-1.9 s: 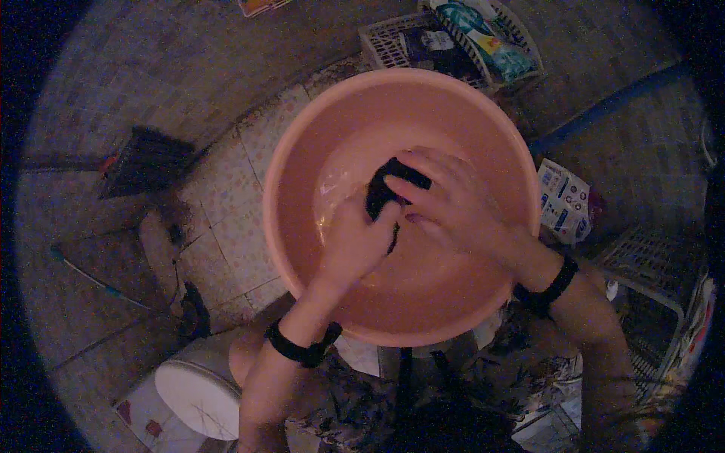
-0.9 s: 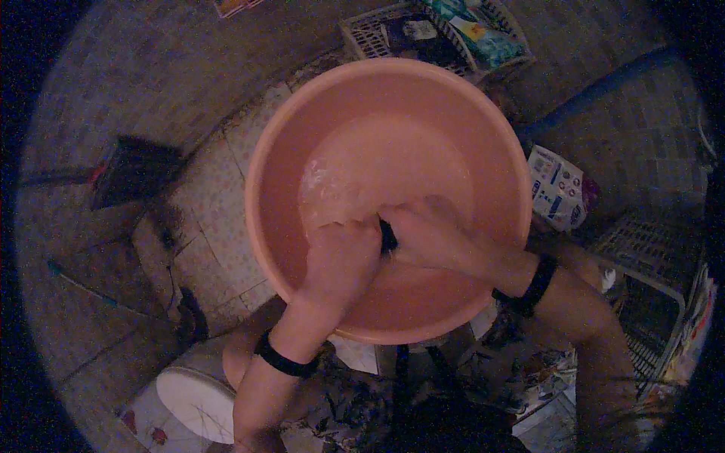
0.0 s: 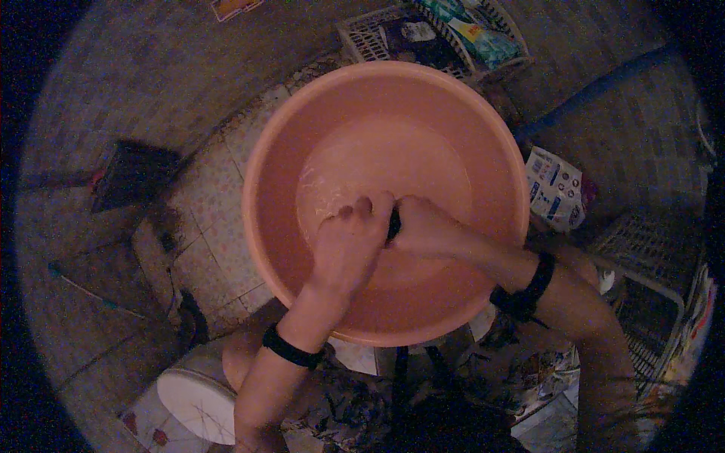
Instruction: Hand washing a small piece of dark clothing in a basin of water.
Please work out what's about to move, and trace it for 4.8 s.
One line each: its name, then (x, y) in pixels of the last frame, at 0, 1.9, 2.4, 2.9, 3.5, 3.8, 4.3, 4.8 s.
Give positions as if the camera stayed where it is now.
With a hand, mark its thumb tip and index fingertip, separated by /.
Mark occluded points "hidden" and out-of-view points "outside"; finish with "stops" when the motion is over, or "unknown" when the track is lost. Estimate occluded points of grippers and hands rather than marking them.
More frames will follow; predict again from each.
small black socks: (393, 223) (376, 192) (380, 193) (418, 216) (392, 219) (414, 195) (403, 203) (401, 184)
left hand: (374, 219)/(377, 204) (365, 230)/(371, 201) (360, 232)/(374, 208) (400, 256)/(410, 231) (344, 247)/(350, 231) (363, 237)/(371, 215) (361, 236)/(369, 217) (366, 236)/(376, 211)
right hand: (382, 237)/(387, 225) (394, 180)/(372, 151) (415, 211)/(394, 198) (442, 217)/(427, 208) (419, 223)/(395, 205) (440, 186)/(422, 171) (424, 223)/(425, 216) (410, 220)/(400, 201)

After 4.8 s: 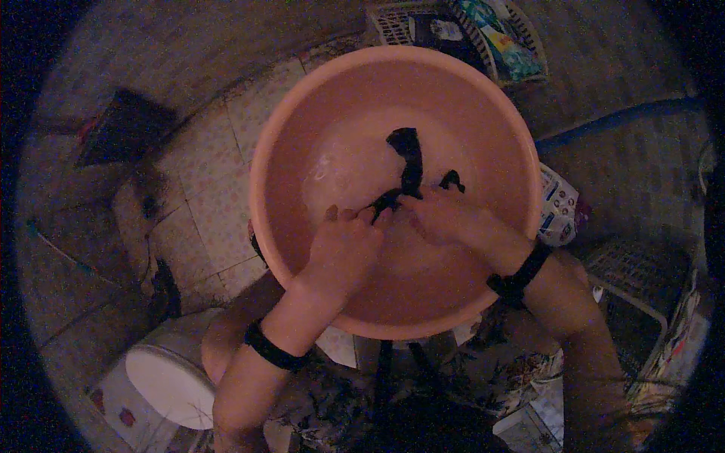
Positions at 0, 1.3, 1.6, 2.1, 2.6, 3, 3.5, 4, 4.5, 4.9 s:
small black socks: (410, 183) (402, 200) (420, 194) (431, 182) (415, 196) (415, 193) (427, 200) (416, 205) (425, 188) (428, 172)
left hand: (373, 233)/(384, 209) (386, 220)/(361, 187) (422, 219)/(397, 177) (438, 193)/(429, 182) (412, 162)/(420, 182) (446, 198)/(427, 221) (434, 230)/(427, 241) (429, 234)/(422, 239) (432, 217)/(422, 203) (440, 210)/(429, 187)
right hand: (414, 220)/(404, 200) (389, 157)/(393, 180) (408, 133)/(399, 150) (441, 116)/(424, 133) (418, 118)/(408, 117) (420, 118)/(396, 146) (419, 125)/(415, 154) (413, 132)/(404, 171) (432, 118)/(421, 144) (445, 108)/(419, 116)

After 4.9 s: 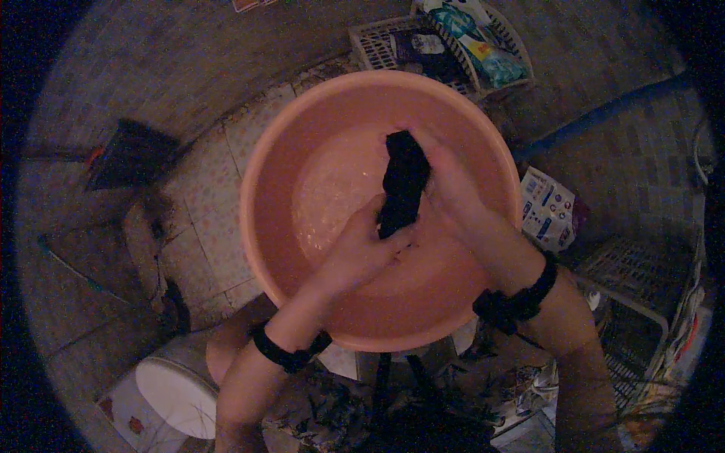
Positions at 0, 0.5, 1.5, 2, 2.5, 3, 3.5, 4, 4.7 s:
small black socks: (403, 183) (375, 210) (378, 214) (383, 198) (377, 200) (393, 186) (386, 201) (392, 192) (393, 174)
left hand: (417, 219)/(408, 199) (359, 188)/(383, 190) (358, 172)/(351, 158) (367, 184)/(364, 160) (363, 184)/(360, 156) (386, 199)/(369, 165) (365, 244)/(366, 205) (360, 257)/(364, 222) (365, 260)/(372, 225)
right hand: (415, 120)/(392, 130) (372, 158)/(360, 170) (375, 160)/(355, 167) (390, 138)/(368, 172) (378, 142)/(360, 178) (399, 135)/(379, 157) (372, 197)/(380, 180) (392, 195)/(388, 165) (408, 216)/(402, 197)

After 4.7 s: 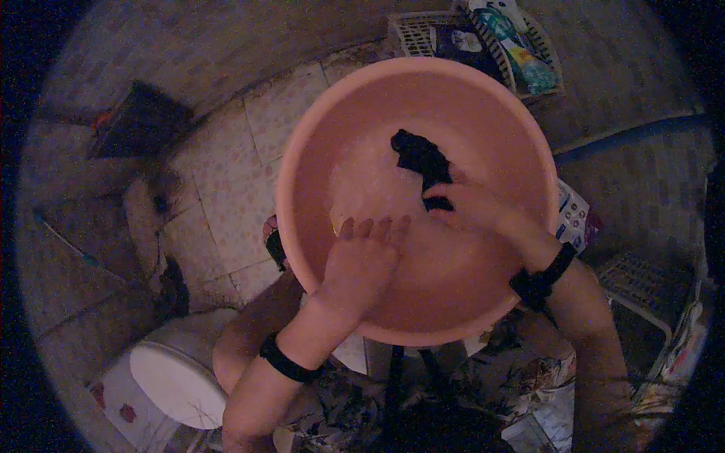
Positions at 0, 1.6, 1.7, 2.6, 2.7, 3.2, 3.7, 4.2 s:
small black socks: (424, 165) (396, 178) (397, 179) (358, 217) (340, 217) (378, 185) (416, 159) (415, 185)
left hand: (391, 250)/(402, 215) (398, 251)/(407, 217) (398, 251)/(406, 217) (356, 259)/(356, 232) (334, 259)/(331, 233) (375, 244)/(386, 202) (419, 232)/(416, 207) (433, 228)/(424, 219)
right hand: (435, 210)/(430, 190) (426, 214)/(431, 208) (424, 212)/(432, 208) (363, 215)/(375, 198) (336, 211)/(339, 203) (382, 135)/(382, 173) (438, 91)/(444, 133) (424, 152)/(419, 136)

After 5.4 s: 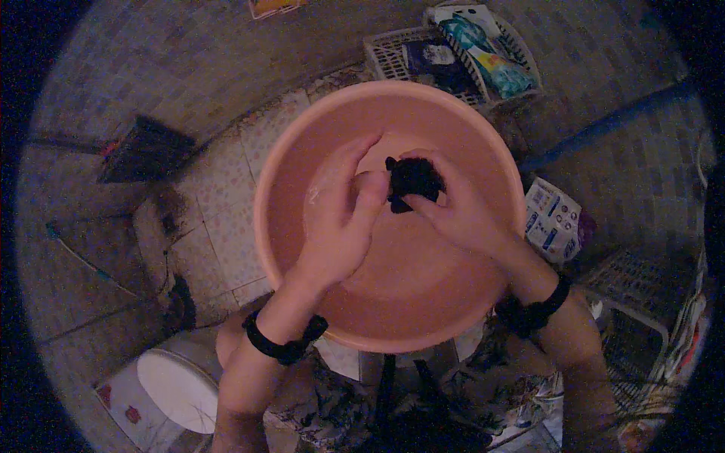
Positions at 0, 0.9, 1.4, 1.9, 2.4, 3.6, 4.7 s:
small black socks: (413, 182) (418, 192) (421, 192) (392, 190) (372, 193) (357, 236) (377, 240)
left hand: (379, 174)/(372, 142) (370, 169)/(411, 175) (366, 186)/(403, 208) (351, 161)/(402, 172) (336, 153)/(381, 158) (344, 192)/(368, 193) (355, 210)/(384, 209)
right hand: (404, 201)/(405, 155) (416, 139)/(398, 141) (411, 131)/(410, 150) (371, 146)/(378, 152) (372, 193)/(370, 143) (330, 233)/(335, 214) (353, 218)/(357, 220)

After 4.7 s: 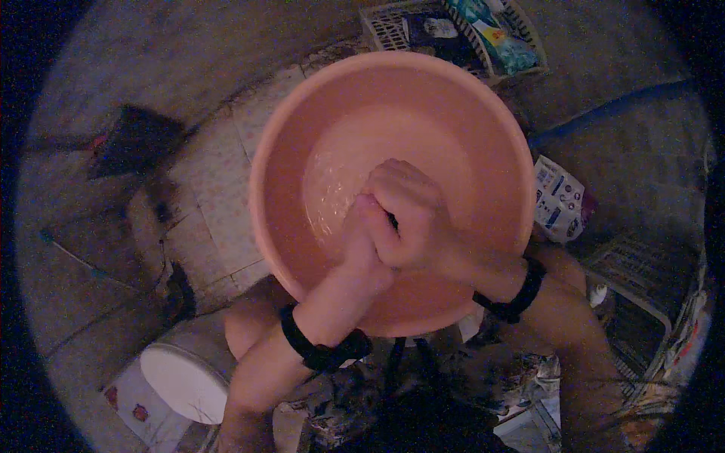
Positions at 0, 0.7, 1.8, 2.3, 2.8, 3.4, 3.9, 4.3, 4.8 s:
small black socks: (390, 220) (380, 207) (390, 182) (376, 176) (410, 168) (388, 184) (384, 190) (373, 187) (410, 187)
left hand: (365, 189)/(394, 188) (344, 160)/(387, 159) (386, 217)/(395, 130) (352, 197)/(356, 132) (392, 189)/(382, 140) (364, 204)/(364, 181) (352, 209)/(360, 191) (348, 213)/(356, 190) (352, 204)/(373, 180)
right hand: (367, 198)/(372, 200) (352, 187)/(357, 180) (388, 129)/(365, 152) (350, 153)/(366, 134) (397, 165)/(399, 137) (408, 172)/(397, 153) (399, 209)/(384, 198) (398, 207)/(383, 196) (419, 176)/(404, 157)

